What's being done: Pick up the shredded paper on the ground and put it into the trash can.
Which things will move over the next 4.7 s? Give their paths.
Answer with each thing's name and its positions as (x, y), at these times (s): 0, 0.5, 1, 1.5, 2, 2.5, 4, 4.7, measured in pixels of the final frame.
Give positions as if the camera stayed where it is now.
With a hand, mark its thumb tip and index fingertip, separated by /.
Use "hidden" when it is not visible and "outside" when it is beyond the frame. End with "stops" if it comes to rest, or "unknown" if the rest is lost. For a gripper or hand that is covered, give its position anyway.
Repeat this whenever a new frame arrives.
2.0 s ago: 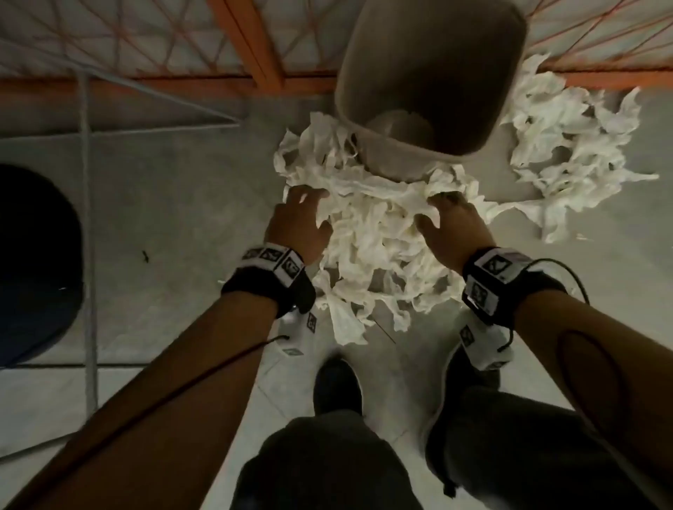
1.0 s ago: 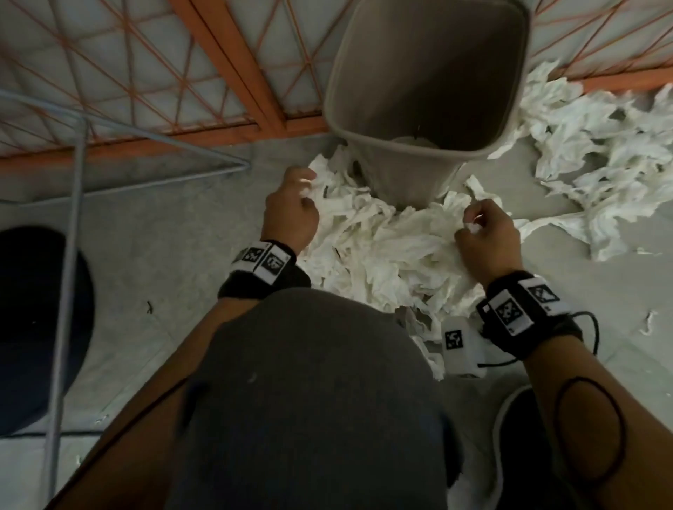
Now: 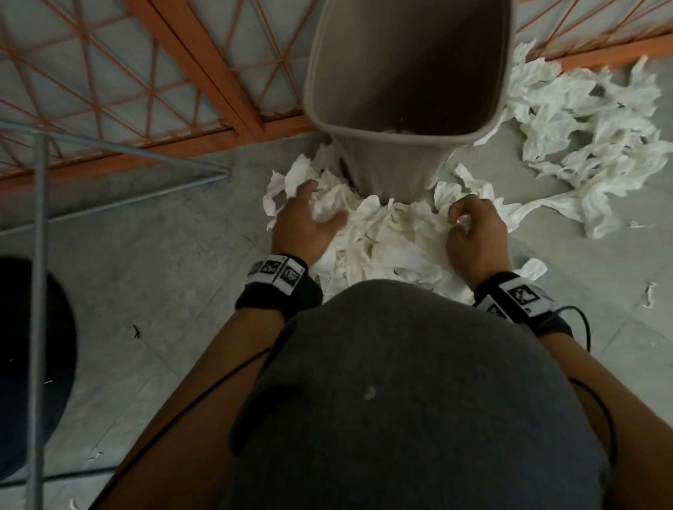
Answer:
bunch of white shredded paper: (384, 226) (385, 224) (376, 104) outside (417, 125) stops
bunch of white shredded paper: (347, 263) (347, 263) (347, 263) (347, 263) (347, 263) (347, 263) (344, 262) (369, 246)
left hand: (345, 210)/(321, 186) (325, 223)/(324, 203) (416, 90)/(388, 53) outside (287, 127)/(293, 117) (317, 253)/(309, 227) (281, 216)/(275, 191) (330, 199)/(323, 165)
right hand: (465, 234)/(448, 220) (480, 242)/(481, 238) (645, 59)/(656, 53) outside (467, 37)/outside (317, 141)/(292, 140) (352, 241)/(362, 229) (384, 239)/(377, 225)

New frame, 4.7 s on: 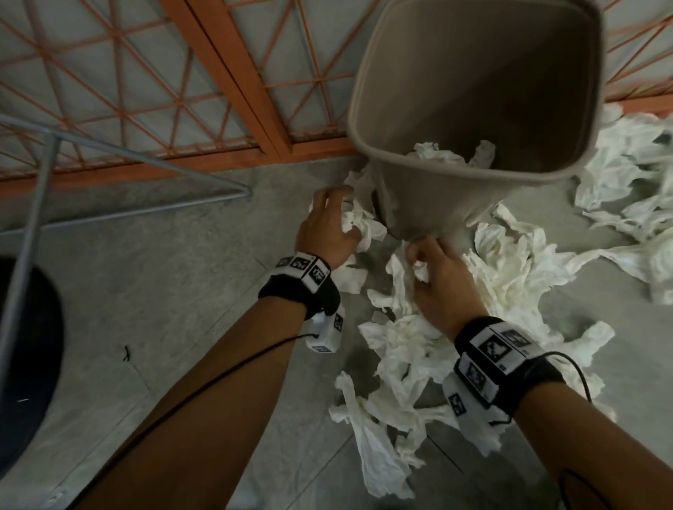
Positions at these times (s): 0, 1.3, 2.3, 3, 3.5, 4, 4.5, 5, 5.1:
bunch of white shredded paper: (400, 289) (390, 353) (397, 298) (392, 161) outside (467, 139) stops
left hand: (357, 229)/(352, 192) (362, 413)/(352, 374) (407, 414)/(371, 352) (386, 172)/(382, 143) (519, 14)/outside (510, 160)/(523, 76) outside (502, 66)/(517, 56) (512, 172)/(524, 170)
right hand: (415, 281)/(408, 264) (407, 310)/(386, 310) (419, 270)/(400, 247) (413, 96)/(410, 39) outside outside (580, 257)/(571, 254) (478, 331)/(491, 290) (488, 323)/(488, 299)

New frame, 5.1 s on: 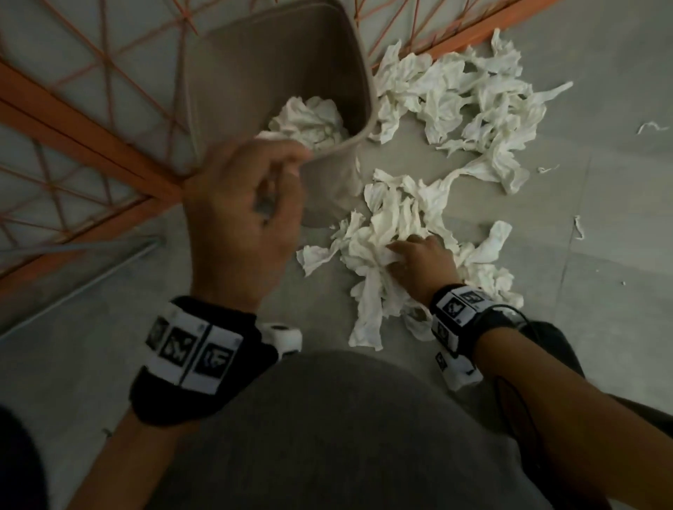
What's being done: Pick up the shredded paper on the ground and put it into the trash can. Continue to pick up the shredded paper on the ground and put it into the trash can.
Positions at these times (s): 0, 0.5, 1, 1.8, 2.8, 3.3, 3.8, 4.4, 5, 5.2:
bunch of white shredded paper: (389, 231) (397, 247) (401, 253) (395, 282) (404, 261) (378, 263) (376, 261) (370, 264) (363, 262) (364, 269)
left hand: (288, 157)/(301, 151) (324, 257)/(334, 228) (375, 261)/(354, 261) (348, 292)/(345, 262) (385, 241)/(379, 230) (340, 259)/(336, 230) (341, 240)/(336, 235) (351, 247)/(346, 248) (334, 245)/(331, 241) (341, 244)/(341, 247)
right hand: (392, 263)/(388, 245) (429, 229)/(421, 213) (429, 230)/(428, 243) (418, 269)/(413, 268) (413, 278)/(413, 261) (392, 281)/(403, 278) (429, 262)/(426, 264) (404, 272)/(413, 275) (404, 242)/(395, 231) (396, 240)/(399, 238)

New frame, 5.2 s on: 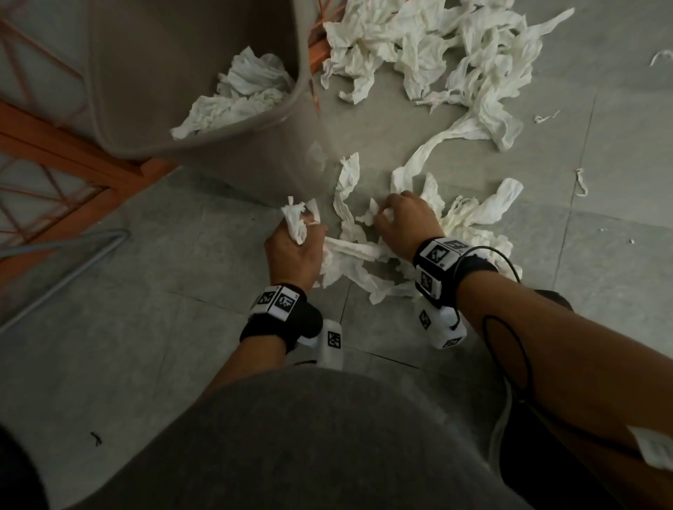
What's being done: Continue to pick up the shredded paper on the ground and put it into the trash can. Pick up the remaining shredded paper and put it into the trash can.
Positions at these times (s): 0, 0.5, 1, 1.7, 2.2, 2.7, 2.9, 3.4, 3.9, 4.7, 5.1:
bunch of white shredded paper: (347, 247) (379, 253) (328, 231) outside (220, 82) stops
bunch of white shredded paper: (482, 223) (482, 223) (482, 223) (482, 223) (482, 223) (482, 223) (483, 238) (493, 234) (511, 278) outside outside
left hand: (315, 224)/(316, 226) (354, 223)/(347, 222) (293, 188)/(286, 188) outside (277, 101)/(302, 40) (429, 276)/(437, 235) (421, 272)/(423, 259) (399, 220)/(410, 214) (428, 314)/(431, 295) (418, 121)/(416, 131) (422, 147)/(419, 128)
right hand: (377, 214)/(381, 211) (402, 222)/(396, 214) (316, 115)/(353, 189) outside outside (467, 260)/(468, 210) (465, 252)/(465, 224) (486, 223)/(481, 216) (504, 209)/(506, 192) (488, 52)/(466, 124) (489, 113)/(498, 76)

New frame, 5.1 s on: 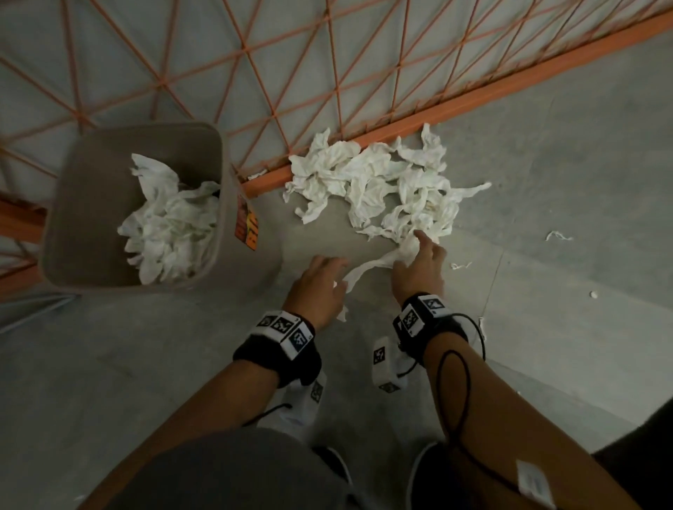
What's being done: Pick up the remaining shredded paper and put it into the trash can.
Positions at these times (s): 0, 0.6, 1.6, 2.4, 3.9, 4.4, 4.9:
bunch of white shredded paper: (384, 261) (400, 270) (420, 255) (401, 270) (356, 237) (149, 91) (154, 209)
left hand: (343, 281)/(347, 262) (378, 284)/(365, 291) (407, 250)/(416, 234) (402, 293)/(397, 265) (334, 231)/(351, 207) (83, 95)/(100, 47) (150, 260)/(161, 237)
right hand: (404, 262)/(416, 232) (413, 251)/(420, 274) (427, 272)/(429, 256) (417, 258)/(421, 260) (393, 219)/(388, 213) (120, 3)/(98, 11) (147, 217)/(131, 185)

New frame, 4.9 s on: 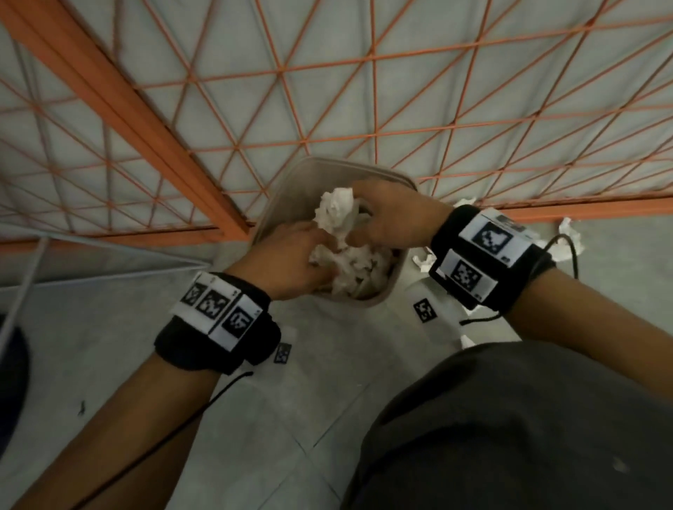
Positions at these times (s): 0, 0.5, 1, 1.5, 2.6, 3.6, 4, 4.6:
bunch of white shredded paper: (342, 231) (326, 236) stops
bunch of white shredded paper: (483, 244) (483, 244) (483, 244) (471, 253) (487, 302) (492, 319) (508, 297) (451, 173)
left hand: (338, 274)/(336, 254) (504, 246)/(520, 224) (450, 269)/(460, 255) (461, 272)/(454, 282) (487, 360)/(476, 334) (455, 321)/(451, 315) (507, 285)/(502, 303) (439, 170)/(452, 177)
right hand: (345, 239)/(335, 208) (525, 201)/(508, 175) (490, 292)/(489, 267) (485, 277)/(482, 256) (497, 274)/(501, 281) (519, 308)/(513, 308) (506, 296)/(516, 297) (463, 111)/(456, 128)

